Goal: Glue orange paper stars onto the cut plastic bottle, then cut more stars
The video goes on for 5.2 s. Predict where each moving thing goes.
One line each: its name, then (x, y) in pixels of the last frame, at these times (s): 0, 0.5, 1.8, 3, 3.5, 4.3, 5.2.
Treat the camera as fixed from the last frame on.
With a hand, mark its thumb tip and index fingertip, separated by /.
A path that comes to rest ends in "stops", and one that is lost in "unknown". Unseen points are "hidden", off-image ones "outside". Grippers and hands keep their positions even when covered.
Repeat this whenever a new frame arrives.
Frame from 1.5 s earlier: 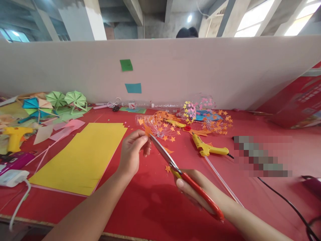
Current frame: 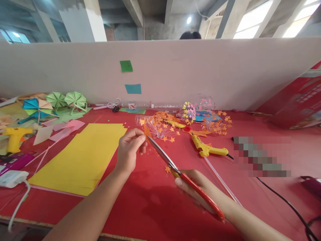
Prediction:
left hand: (144, 137)/(144, 141) (148, 140)/(147, 148) (151, 141)/(150, 149) (145, 137)/(145, 142) stops

